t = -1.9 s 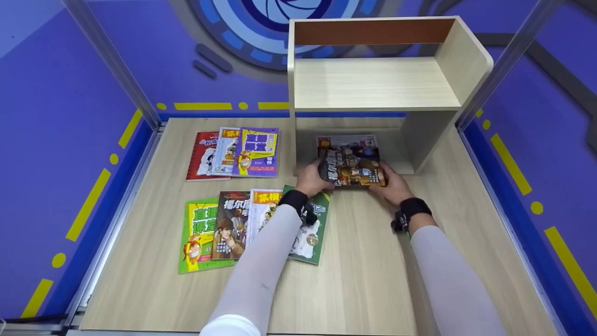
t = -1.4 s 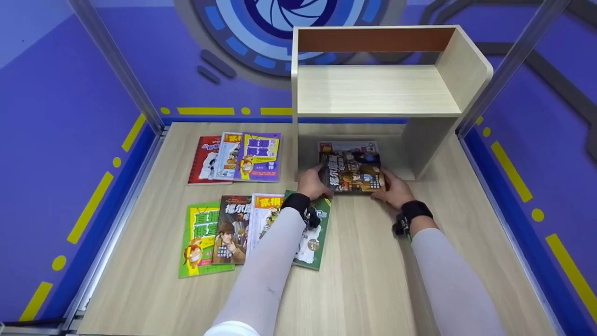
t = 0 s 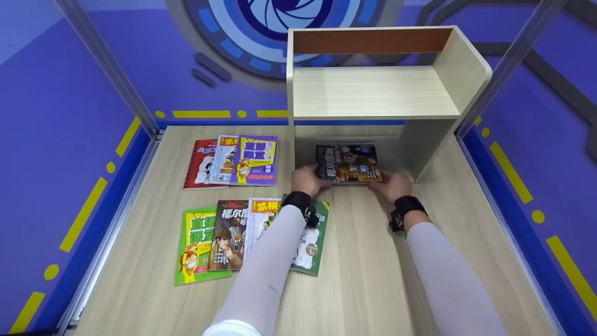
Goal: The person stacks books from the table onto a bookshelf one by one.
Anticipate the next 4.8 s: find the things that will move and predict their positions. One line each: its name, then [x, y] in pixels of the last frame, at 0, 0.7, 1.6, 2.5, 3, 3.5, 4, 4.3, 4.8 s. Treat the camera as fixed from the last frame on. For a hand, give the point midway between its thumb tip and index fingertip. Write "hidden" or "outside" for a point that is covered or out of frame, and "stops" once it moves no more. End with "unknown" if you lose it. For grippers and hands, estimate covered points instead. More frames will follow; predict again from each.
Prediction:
left hand: [328, 177] [328, 177] [328, 178] [329, 187] [310, 213] [300, 219] [291, 223] stops
right hand: [377, 180] [378, 178] [383, 180] [384, 191] [357, 221] [345, 225] [331, 231] stops

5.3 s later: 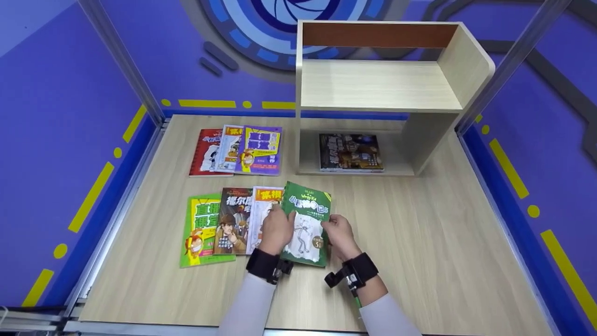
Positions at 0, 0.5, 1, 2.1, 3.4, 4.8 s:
dark green Wimpy Kid book: [306, 223] [317, 222] [330, 233] [336, 215] [348, 173] [350, 162]
left hand: [292, 213] [305, 217] [311, 210] [316, 197] [324, 170] [333, 173]
right hand: [329, 222] [340, 215] [350, 215] [368, 209] [375, 184] [379, 175]

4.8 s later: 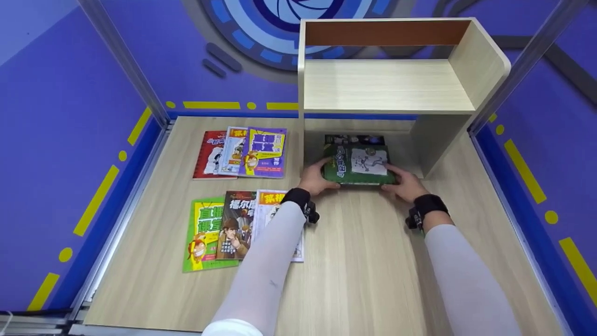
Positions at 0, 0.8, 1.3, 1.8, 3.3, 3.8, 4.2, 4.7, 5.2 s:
dark green Wimpy Kid book: [356, 164] [358, 160] [357, 155] stops
left hand: [339, 175] [337, 171] [335, 169] [334, 169] [327, 185] [314, 219] [302, 227] [284, 224] [266, 226]
right hand: [387, 178] [391, 176] [389, 174] [388, 174] [390, 178] [359, 224] [359, 231] [336, 230] [302, 224]

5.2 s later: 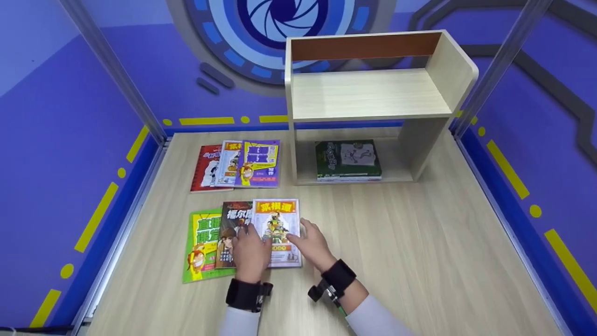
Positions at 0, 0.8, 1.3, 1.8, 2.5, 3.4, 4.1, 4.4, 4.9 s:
white book with orange and yellow title: [276, 232] [278, 235] [286, 230] [303, 232] [308, 263] [319, 238] [336, 226] [337, 219] [344, 203]
left hand: [263, 234] [262, 235] [270, 231] [283, 231] [289, 236] [289, 231] [309, 220] [312, 217] [324, 210]
right hand: [298, 229] [295, 233] [306, 232] [324, 230] [323, 249] [350, 227] [367, 223] [370, 221] [370, 217]

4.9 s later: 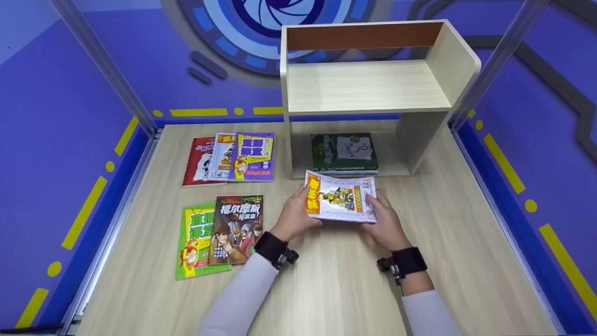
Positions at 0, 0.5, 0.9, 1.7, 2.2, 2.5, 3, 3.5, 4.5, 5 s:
white book with orange and yellow title: [340, 198] [348, 166] [346, 159] [344, 157] [344, 152] stops
left hand: [319, 205] [328, 176] [329, 167] [324, 170] [321, 165] [320, 165] [321, 164] [316, 167] [302, 219] [299, 222]
right hand: [367, 212] [375, 177] [373, 170] [372, 171] [373, 167] [374, 167] [375, 167] [378, 170] [340, 220] [341, 222]

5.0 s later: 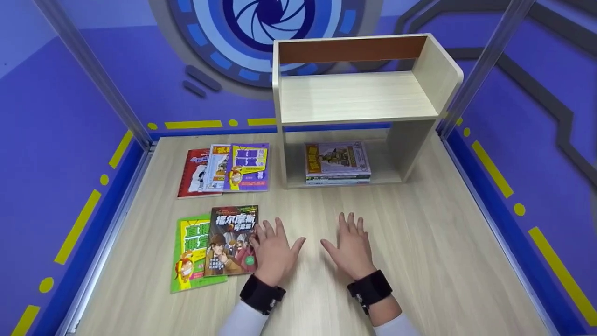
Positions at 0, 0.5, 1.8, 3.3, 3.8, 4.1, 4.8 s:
dark detective book with cartoon characters: [231, 240] [231, 240] [238, 243] [314, 255] [322, 247] [322, 223] [331, 223]
left hand: [294, 231] [262, 227] [220, 239] [299, 228] [301, 225] [295, 217] [306, 218]
right hand: [336, 230] [309, 224] [257, 240] [328, 244] [344, 230] [357, 217] [364, 221]

